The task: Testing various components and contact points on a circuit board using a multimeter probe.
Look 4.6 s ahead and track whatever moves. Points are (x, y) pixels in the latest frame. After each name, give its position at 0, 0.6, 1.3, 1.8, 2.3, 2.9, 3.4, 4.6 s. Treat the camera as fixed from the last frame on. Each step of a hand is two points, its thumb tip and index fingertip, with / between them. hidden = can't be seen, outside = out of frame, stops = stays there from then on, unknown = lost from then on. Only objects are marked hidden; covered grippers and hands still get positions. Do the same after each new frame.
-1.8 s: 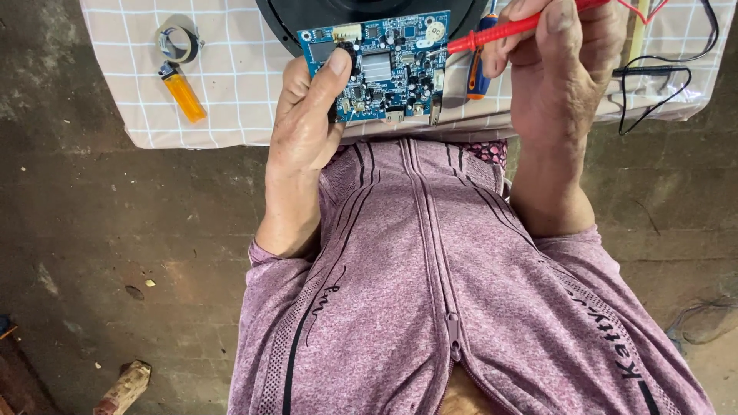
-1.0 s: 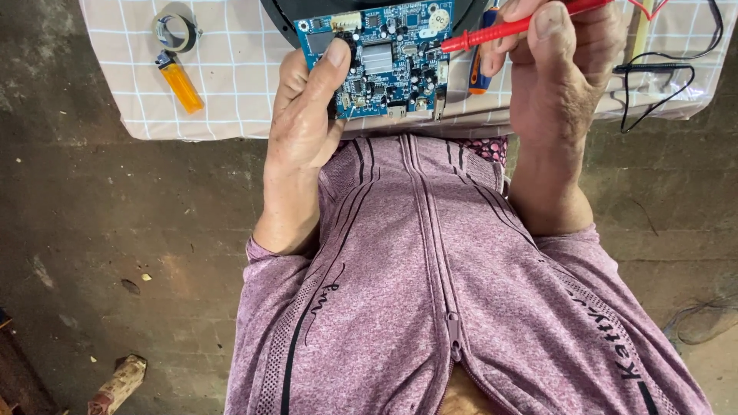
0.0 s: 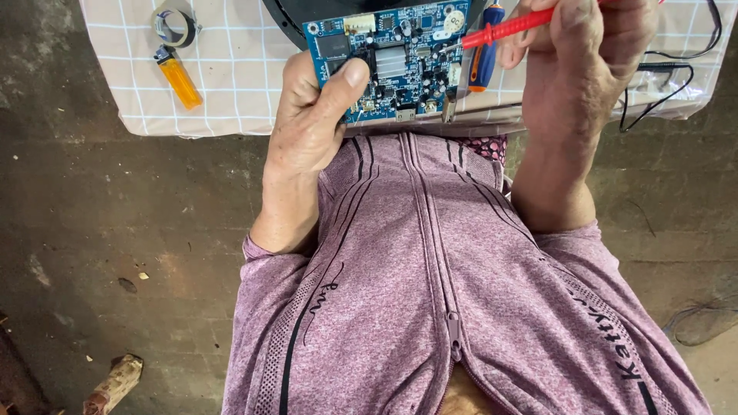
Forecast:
blue circuit board: (390, 62) (395, 68) (391, 69) (390, 67) (395, 69) (396, 63) (396, 61) (381, 44)
red multimeter probe: (533, 20) (525, 16) (512, 26) (527, 23) (505, 16) (484, 6) (478, 11) (522, 13)
left hand: (361, 71)/(358, 89) (359, 65)/(336, 96) (356, 63)/(358, 85) (351, 61)/(356, 70) (359, 62)/(344, 93) (352, 60)/(362, 67) (354, 57)/(356, 72) (336, 41)/(341, 31)
right hand: (571, 2)/outside outside (546, 5)/outside (558, 7)/outside outside outside outside outside

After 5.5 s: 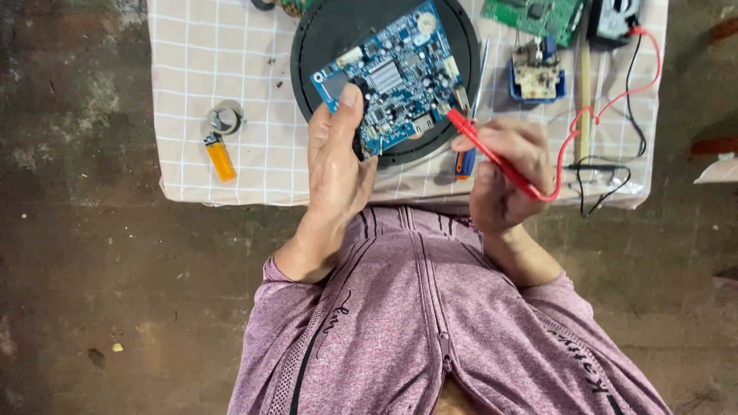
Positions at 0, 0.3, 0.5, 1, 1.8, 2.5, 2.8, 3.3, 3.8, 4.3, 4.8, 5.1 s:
blue circuit board: (390, 81) (385, 69) (385, 67) (385, 66) (391, 75) (398, 77) (402, 79) (405, 79) (412, 79) stops
red multimeter probe: (494, 156) (479, 159) (486, 153) (488, 151) (500, 149) (470, 179) (464, 172) (465, 167) (469, 168) (475, 175) (475, 173) (474, 168)
left hand: (351, 86)/(365, 76) (356, 64)/(372, 83) (352, 83)/(363, 73) (346, 85)/(351, 70) (352, 93)/(352, 70) (366, 105)/(365, 96) (370, 104)/(373, 90) (369, 97)/(367, 76) (374, 97)/(377, 78) (369, 87)/(378, 81) (367, 91)/(362, 81) (372, 92)/(353, 92)
right hand: (481, 170)/(480, 138) (466, 180)/(469, 146) (483, 163)/(477, 139) (486, 162)/(477, 136) (507, 162)/(499, 138) (468, 189)/(460, 169) (463, 182)/(457, 162) (461, 176)/(456, 153) (466, 179)/(462, 154) (475, 186)/(470, 162) (476, 183)/(469, 162) (474, 178)/(467, 155)

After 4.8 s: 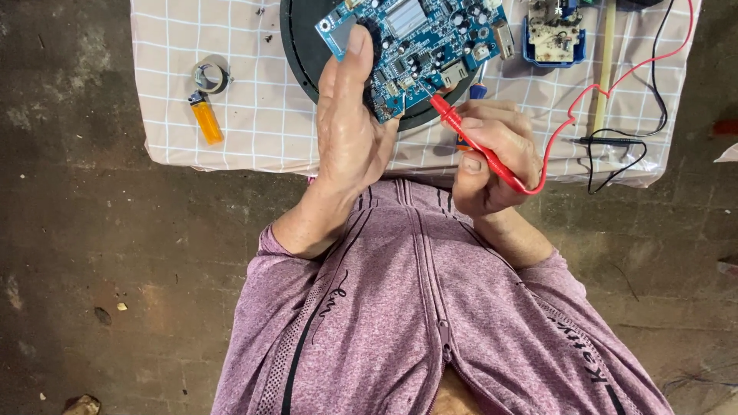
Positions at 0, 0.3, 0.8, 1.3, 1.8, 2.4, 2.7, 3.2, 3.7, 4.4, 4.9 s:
blue circuit board: (413, 36) (418, 36) (418, 36) (414, 34) (415, 32) (416, 34) (414, 34) (400, 31) (389, 38) (392, 38) (388, 34)
red multimeter probe: (475, 144) (474, 139) (476, 138) (490, 140) (497, 130) (485, 132) (488, 132) (497, 142) (501, 145) (482, 141) (500, 138)
left hand: (357, 44)/(357, 36) (361, 45)/(348, 50) (363, 42)/(376, 32) (355, 40)/(376, 37) (357, 38)/(350, 50) (359, 43)/(343, 53) (357, 41)/(341, 56) (342, 41)/(357, 32) (374, 74)/(340, 25) (355, 57)/(354, 17) (328, 37)/(352, 11)
right hand: (475, 156)/(469, 131) (473, 149)/(467, 123) (476, 149)/(469, 120) (490, 151)/(488, 125) (499, 143)/(495, 115) (484, 145)/(477, 114) (486, 145)/(480, 117) (498, 156)/(494, 130) (502, 162)/(497, 134) (483, 152)/(474, 123) (499, 151)/(492, 121)

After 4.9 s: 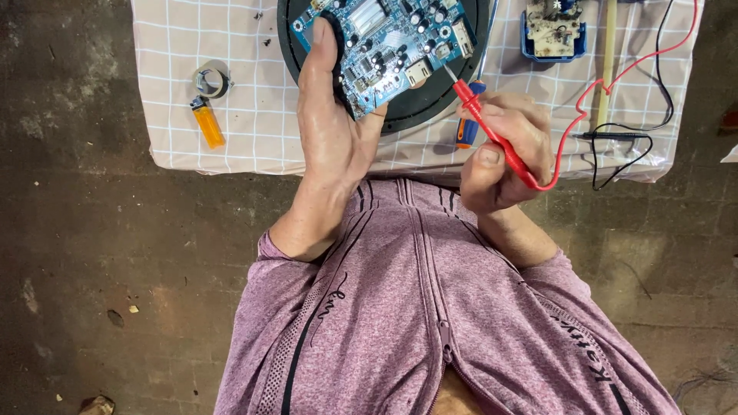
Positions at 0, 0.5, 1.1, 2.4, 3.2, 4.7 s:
blue circuit board: (381, 35) (373, 34) (374, 41) (385, 49) (356, 43) (365, 77)
red multimeter probe: (494, 135) (496, 129) (492, 123) (493, 116) (526, 115) (510, 113)
left hand: (320, 39)/(345, 12) (314, 45)/(338, 18) (313, 49)/(313, 59) (337, 73)/(345, 55) (346, 80)/(311, 29) (322, 49)/(317, 65)
right hand: (492, 149)/(486, 118) (493, 142)/(489, 112) (488, 137)/(484, 106) (489, 129)/(487, 98) (537, 120)/(514, 103) (531, 109)/(503, 106)

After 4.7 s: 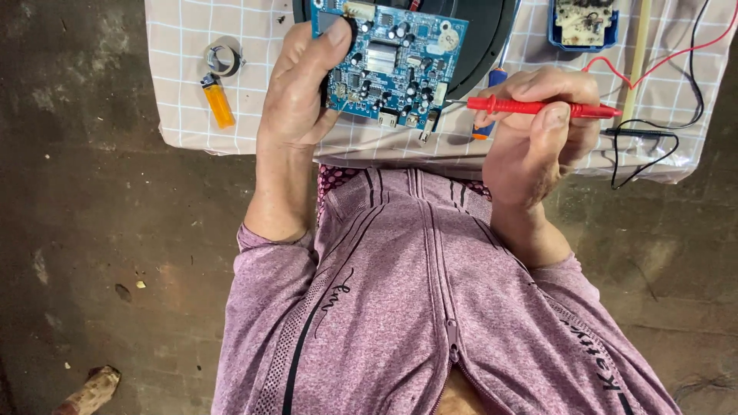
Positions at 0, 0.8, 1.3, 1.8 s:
blue circuit board: (384, 63) (389, 73) stops
red multimeter probe: (537, 108) (521, 94) (516, 93) (508, 94)
left hand: (341, 32)/(334, 48) (350, 47)/(306, 75) (356, 51)/(316, 82) (355, 51)/(315, 81)
right hand: (561, 105)/(530, 101) (538, 96)/(481, 110) (527, 94)/(502, 88) (515, 88)/(493, 83)

